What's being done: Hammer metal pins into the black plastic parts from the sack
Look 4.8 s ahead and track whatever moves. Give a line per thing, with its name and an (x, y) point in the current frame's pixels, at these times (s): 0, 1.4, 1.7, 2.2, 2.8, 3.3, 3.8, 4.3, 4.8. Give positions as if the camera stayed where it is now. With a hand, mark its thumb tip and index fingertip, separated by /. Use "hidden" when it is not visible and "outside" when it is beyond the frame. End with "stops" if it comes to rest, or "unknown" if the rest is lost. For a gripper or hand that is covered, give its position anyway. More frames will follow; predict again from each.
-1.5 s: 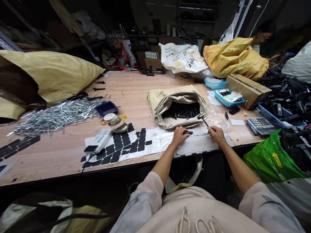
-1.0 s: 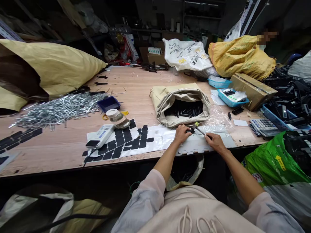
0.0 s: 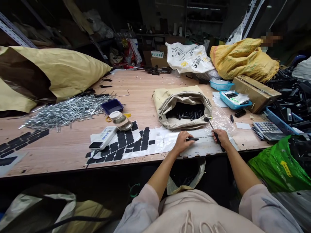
small hammer: (214, 131) (213, 128) (213, 129) (212, 128) (207, 135) (202, 135) (213, 129) stops
left hand: (194, 141)/(193, 139) (190, 130)/(192, 128) (190, 131)/(192, 131) (191, 132)/(192, 132) (192, 133)/(192, 132) (192, 134)/(192, 132) (192, 134)/(193, 132) (190, 174)/(195, 163) (177, 112)/(178, 114)
right hand: (212, 129)/(213, 131) (212, 130)/(212, 131) (213, 130)/(212, 131) (212, 129)/(212, 132) (209, 139)/(207, 137) (205, 139)/(203, 137) (212, 130)/(213, 132) stops

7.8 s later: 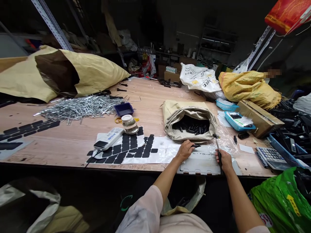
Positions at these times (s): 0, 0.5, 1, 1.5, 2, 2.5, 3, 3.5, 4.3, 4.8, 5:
small hammer: (218, 149) (217, 149) (216, 148) (217, 149) (216, 149) (207, 153) (206, 152) (220, 149) stops
black plastic parts: (195, 146) (196, 182) hidden hidden hidden hidden hidden hidden hidden hidden hidden
black plastic parts: hidden hidden hidden hidden hidden hidden hidden hidden hidden (189, 127) (194, 135)
left hand: (194, 148)/(196, 146) (196, 187)/(199, 179) (183, 126)/(181, 128) (197, 151)/(198, 148) (195, 150)/(195, 148) (195, 150)/(194, 148) (195, 151)/(194, 148) (196, 152)/(195, 150) (191, 128)/(189, 126) (190, 128)/(188, 126) (193, 137)/(194, 135)
right hand: (217, 148)/(215, 150) (216, 148)/(215, 151) (216, 148)/(215, 151) (216, 148)/(215, 151) (216, 151)/(214, 155) (210, 156)/(208, 157) (208, 155)/(207, 155) (220, 148)/(219, 151) stops

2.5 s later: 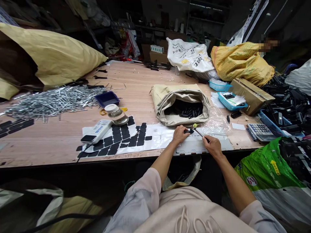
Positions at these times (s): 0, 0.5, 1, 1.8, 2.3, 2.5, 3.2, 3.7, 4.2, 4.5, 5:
small hammer: (201, 134) (200, 134) (213, 129) (212, 128) (213, 128) (213, 129) (208, 132) (201, 135) (207, 130) (215, 131) (214, 130)
black plastic parts: hidden hidden hidden hidden (181, 111) (188, 118) (189, 132) (189, 131) (189, 132) (188, 132) (191, 165)
left hand: (189, 133)/(189, 131) (189, 134)/(188, 131) (190, 135)/(189, 133) (184, 112)/(182, 110) (183, 112)/(181, 110) (187, 121)/(187, 119) (188, 133)/(189, 132) (189, 133)/(189, 132) (189, 133)/(189, 132) (188, 134)/(188, 132) (188, 164)/(189, 162)
right hand: (204, 137)/(202, 137) (202, 136)/(201, 137) (213, 129)/(212, 131) (212, 129)/(211, 132) (212, 129)/(211, 132) (213, 129)/(211, 132) (209, 135)/(207, 138) (203, 139)/(202, 140) (208, 133)/(207, 135) (214, 130)/(214, 132) (213, 130)/(212, 132)

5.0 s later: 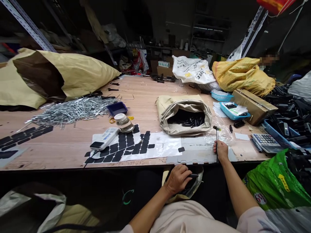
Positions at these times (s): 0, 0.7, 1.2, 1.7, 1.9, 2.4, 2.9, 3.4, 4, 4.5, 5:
small hammer: (217, 139) (217, 139) (217, 138) (218, 138) (208, 144) (204, 145) (209, 139) (216, 138) stops
black plastic parts: hidden hidden (188, 123) (190, 141) (191, 141) (191, 141) (191, 141) (190, 145) hidden hidden hidden
left hand: (190, 175)/(191, 172) (187, 123)/(187, 123) (188, 127)/(188, 126) (191, 143)/(191, 140) (191, 143)/(191, 140) (191, 143)/(192, 140) (192, 143)/(192, 141) (192, 148)/(191, 145) (184, 129)/(185, 125) (179, 123)/(181, 122) (192, 142)/(192, 140)
right hand: (216, 139)/(215, 142) (215, 140)/(214, 142) (215, 140)/(214, 142) (217, 140)/(215, 143) (209, 148)/(208, 150) (206, 149)/(204, 150) (209, 141)/(208, 143) (214, 137)/(214, 140) stops

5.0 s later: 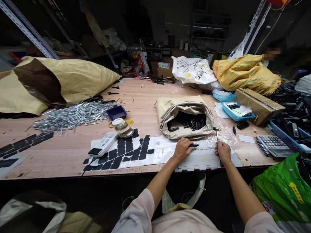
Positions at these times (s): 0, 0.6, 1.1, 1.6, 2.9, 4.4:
small hammer: (218, 140) (208, 147) (204, 147) (217, 143) (219, 141) (206, 151)
right hand: (217, 141)/(216, 143) (210, 152)/(209, 152) (206, 153)/(204, 152) (216, 143)/(216, 145) (218, 144)/(217, 145) (210, 156)/(208, 154)

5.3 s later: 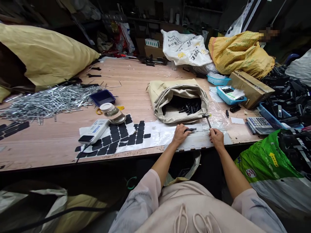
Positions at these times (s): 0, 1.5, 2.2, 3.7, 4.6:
small hammer: (210, 126) (209, 127) (201, 131) (207, 128) (208, 127)
black plastic parts: hidden (176, 111) (190, 129) hidden hidden
left hand: (190, 131)/(190, 130) (177, 115)/(176, 114) (189, 131)/(189, 128) (185, 117)/(184, 114) (188, 131)/(189, 129)
right hand: (210, 129)/(208, 132) (209, 129)/(208, 133) (204, 136)/(202, 134) (207, 131)/(206, 133) (208, 130)/(206, 133)

